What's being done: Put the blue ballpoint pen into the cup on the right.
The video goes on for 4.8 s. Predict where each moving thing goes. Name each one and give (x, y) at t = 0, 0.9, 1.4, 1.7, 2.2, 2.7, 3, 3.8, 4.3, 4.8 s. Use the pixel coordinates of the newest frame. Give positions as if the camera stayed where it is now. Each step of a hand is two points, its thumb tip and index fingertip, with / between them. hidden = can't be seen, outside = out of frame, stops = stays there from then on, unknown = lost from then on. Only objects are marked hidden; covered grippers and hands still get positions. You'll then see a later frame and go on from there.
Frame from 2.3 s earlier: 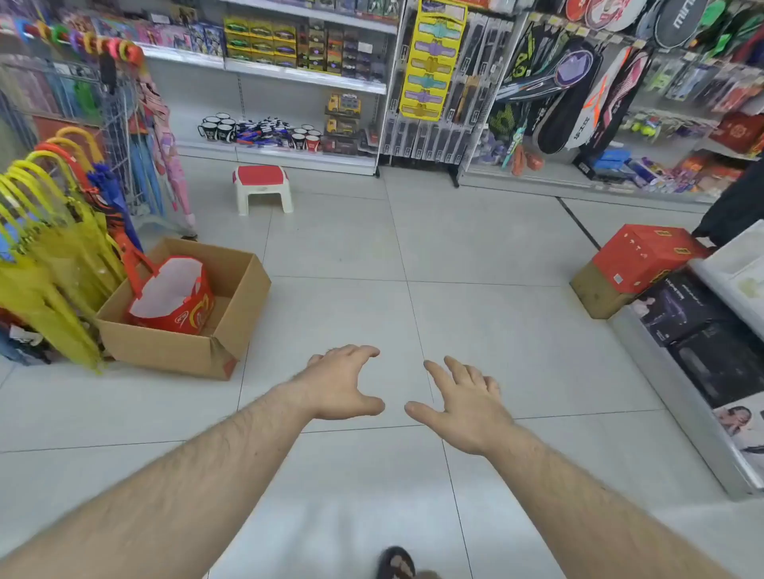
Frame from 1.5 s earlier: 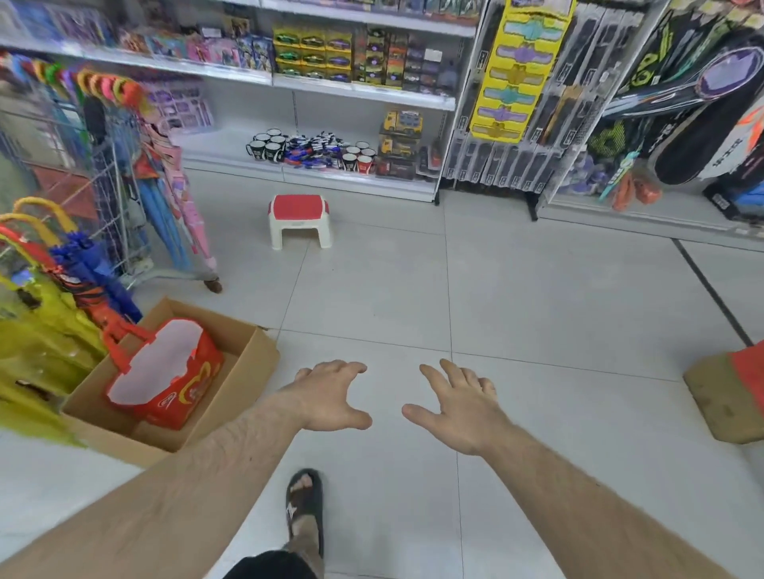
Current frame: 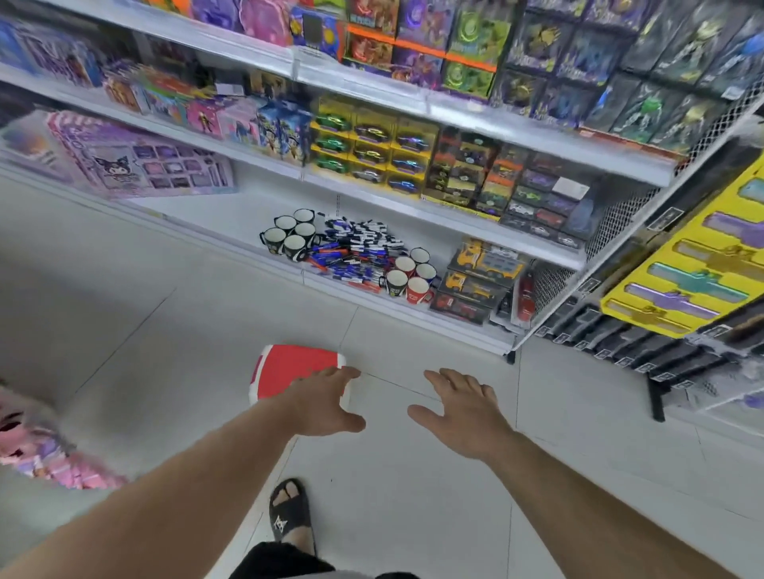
left hand: (362, 420)/(359, 366) (357, 220)/(354, 205) (331, 221)/(335, 211) (328, 254)/(334, 244) (332, 271)/(338, 257) (333, 269)/(340, 252) (333, 257)/(344, 240) (333, 263)/(344, 252) (334, 264)/(344, 254) (336, 262)/(344, 246)
right hand: (412, 402)/(424, 367) (390, 213)/(396, 210) (352, 215)/(364, 211) (345, 248)/(358, 242) (343, 266)/(356, 257) (346, 263)/(357, 254) (353, 262)/(365, 253) (362, 284)/(359, 263) (366, 278)/(361, 263) (369, 267)/(362, 255)

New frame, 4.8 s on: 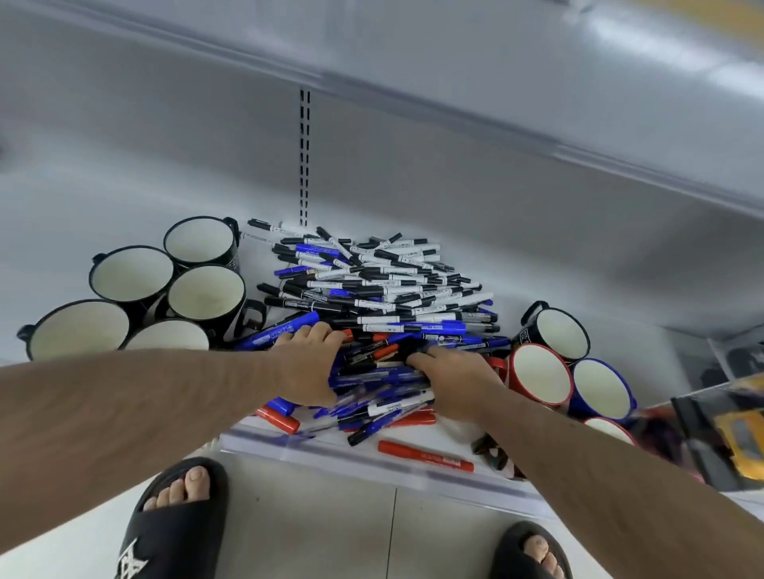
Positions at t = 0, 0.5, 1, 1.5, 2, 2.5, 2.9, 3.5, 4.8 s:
bunch of blue pens and markers: (382, 394) (416, 301) (363, 290) (357, 271) (342, 292) (373, 319) (364, 322) (347, 265) (403, 315)
left hand: (332, 399)/(346, 330) (365, 354)/(331, 293) (407, 274)/(375, 299) (382, 274)/(371, 274) (365, 286)/(355, 282) (399, 317)/(406, 311) (394, 314)/(395, 314) (365, 256)/(348, 247) (375, 353)/(388, 315)
right hand: (436, 395)/(405, 353) (443, 348)/(442, 330) (385, 351)/(392, 340) (377, 338)/(386, 278) (441, 340)/(430, 327) (399, 336)/(378, 290) (420, 313)/(405, 312) (386, 323)/(368, 338) (423, 261)/(414, 258)

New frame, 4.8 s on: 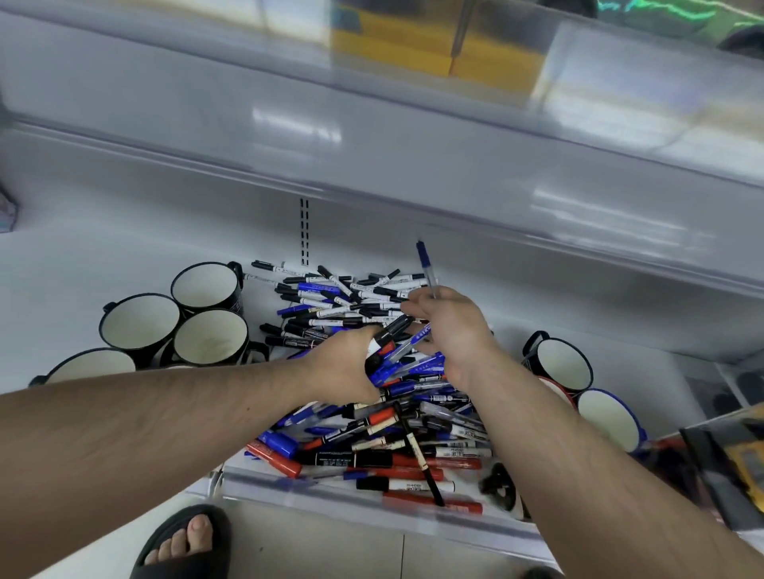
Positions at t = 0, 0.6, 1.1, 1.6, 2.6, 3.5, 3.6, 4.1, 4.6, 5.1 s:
bunch of blue pens and markers: (400, 356) (377, 356) (433, 390) (448, 467) (427, 440) (449, 451) (457, 460) (493, 480) (500, 461) (543, 490)
pair of blue ballpoint pens: hidden hidden hidden hidden hidden hidden hidden hidden (640, 436) (657, 474)
left hand: (375, 393)/(387, 354) (395, 336)/(385, 337) (490, 399)/(472, 386) (490, 512)/(481, 478) (458, 427)/(453, 419) (464, 424)/(466, 426) (453, 420)/(472, 431) (477, 419)/(497, 440) (528, 445)/(530, 448) (575, 481)/(572, 482)
right hand: (418, 301)/(409, 298) (520, 356)/(493, 356) (503, 434)/(482, 438) (585, 441)/(570, 434) (545, 432)/(532, 449) (510, 497)/(500, 458) (510, 506)/(496, 441) (560, 507)/(532, 455) (694, 418)/(693, 429) (711, 468)/(704, 465)

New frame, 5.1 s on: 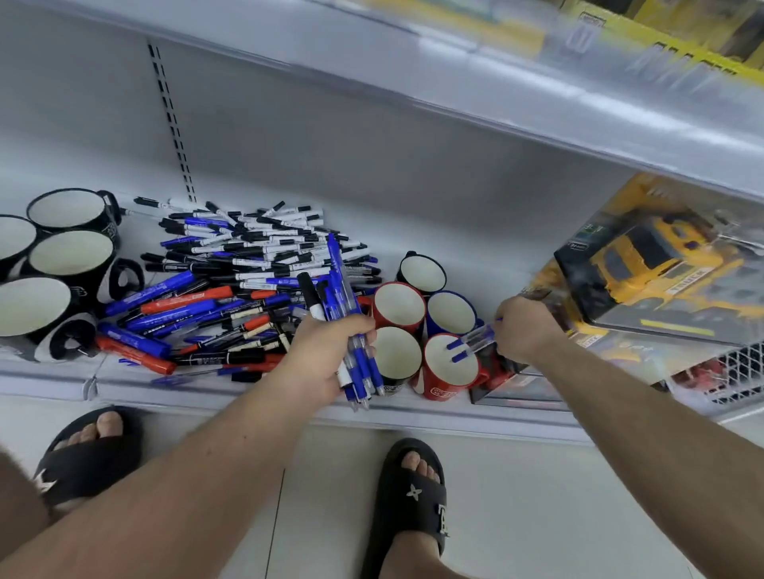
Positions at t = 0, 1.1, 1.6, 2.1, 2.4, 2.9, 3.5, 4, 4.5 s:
bunch of blue pens and markers: (349, 334) (338, 352) (329, 338) (337, 347) (324, 336) (323, 338) (326, 340) (334, 352) (336, 349)
pair of blue ballpoint pens: (473, 341) (452, 352) (452, 352) (452, 352) (452, 352) hidden hidden hidden hidden
pair of blue ballpoint pens: hidden hidden (367, 330) (373, 350) (438, 297) (464, 344) (459, 359) hidden hidden
left hand: (375, 327)/(369, 325) (372, 360)/(374, 345) (359, 336)/(366, 329) (368, 348)/(383, 334) (364, 328)/(361, 323) (361, 328)/(359, 324) (364, 335)/(359, 331) (369, 366)/(376, 346) (375, 350)/(386, 333)
right hand: (503, 327)/(503, 329) (358, 254)/(368, 267) (364, 284)/(366, 282) (366, 303)/(364, 275) (460, 253)/(451, 249) (496, 314)/(491, 313) (462, 326)/(473, 314) (344, 299)/(340, 285) (364, 299)/(369, 287)

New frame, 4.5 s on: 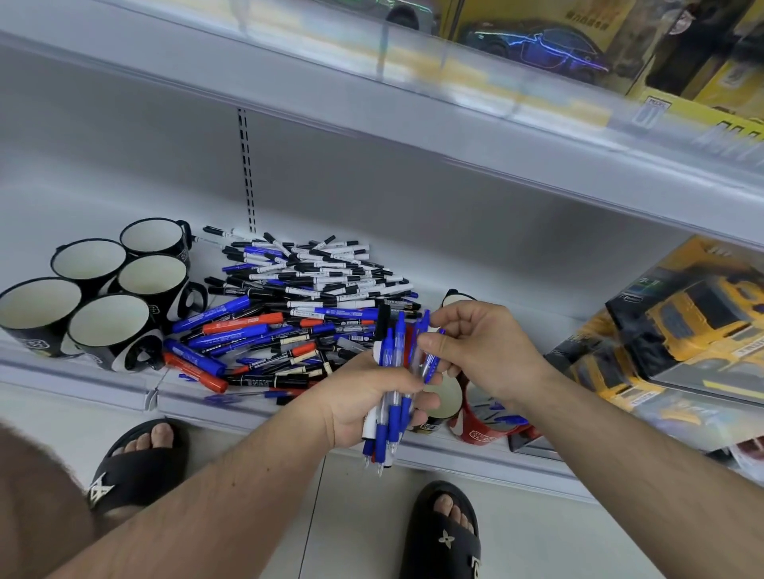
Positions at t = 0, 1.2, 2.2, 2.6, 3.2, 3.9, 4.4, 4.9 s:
bunch of blue pens and markers: (389, 384) (367, 380) (373, 383) (382, 389) (396, 392) (388, 377) (382, 382) (385, 388)
few blue ballpoint pens: (425, 346) (505, 356) (497, 403) (504, 401) hidden hidden hidden hidden
few blue ballpoint pens: hidden hidden hidden hidden (411, 392) (431, 370) (514, 381) (492, 396)
white marker with black cap: hidden hidden hidden hidden hidden (381, 345) (373, 361) (376, 361)
left hand: (427, 389)/(438, 373) (405, 377)/(403, 365) (408, 388)/(406, 374) (417, 396)/(414, 380) (442, 388)/(446, 371) (430, 378)/(428, 362) (421, 372)/(421, 361) (423, 375)/(425, 366)
right hand: (418, 338)/(423, 327) (530, 318)/(530, 323) (511, 389)/(515, 396) (490, 345)/(482, 345) (422, 346)/(424, 338) (451, 335)/(446, 337) (537, 351)/(551, 367) (495, 391)/(511, 391)

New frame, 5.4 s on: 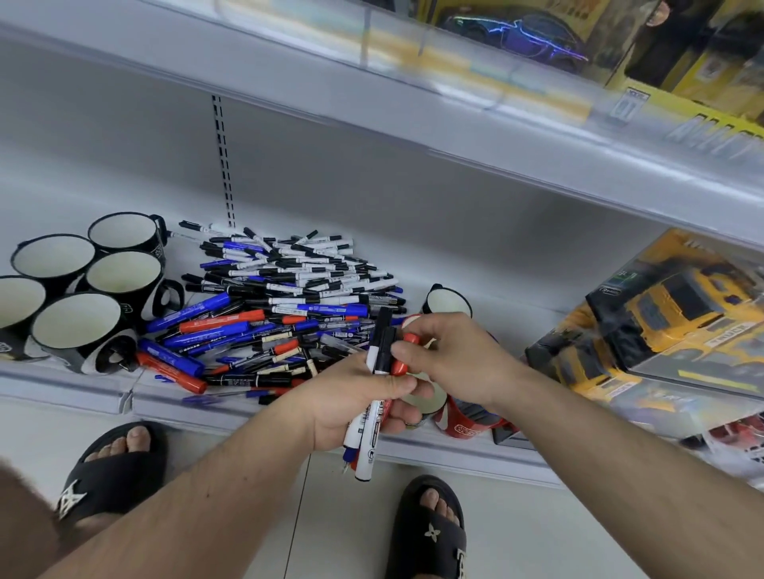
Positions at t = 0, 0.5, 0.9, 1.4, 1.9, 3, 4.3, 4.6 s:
bunch of blue pens and markers: (374, 396) (369, 377) (376, 378) (327, 357) (335, 363) hidden hidden hidden
red marker: (400, 364) (416, 413) (400, 423) (472, 367) (428, 397) (436, 395) stops
white marker with black cap: (374, 412) (388, 363) (400, 373) (460, 349) (423, 386) (422, 385) (422, 385) hidden
single blue ballpoint pen: hidden hidden hidden (337, 378) (346, 384) (506, 359) (474, 374) hidden
white marker with black cap: (372, 356) (375, 353) (386, 360) (325, 346) (334, 357) (343, 367) (444, 353) (426, 388)
left hand: (416, 382)/(425, 377) (408, 389)/(402, 376) (414, 393)/(413, 380) (354, 329)/(365, 326) (363, 336)/(372, 333) (375, 351)/(372, 360) (365, 362)/(361, 338) (365, 378)/(365, 351)
right hand: (391, 344)/(394, 355) (406, 340)/(398, 341) (411, 354)/(404, 364) (504, 328)/(496, 334) (444, 382)/(440, 372) (532, 319)/(531, 335) (479, 331)/(474, 327) (438, 375)/(431, 367)

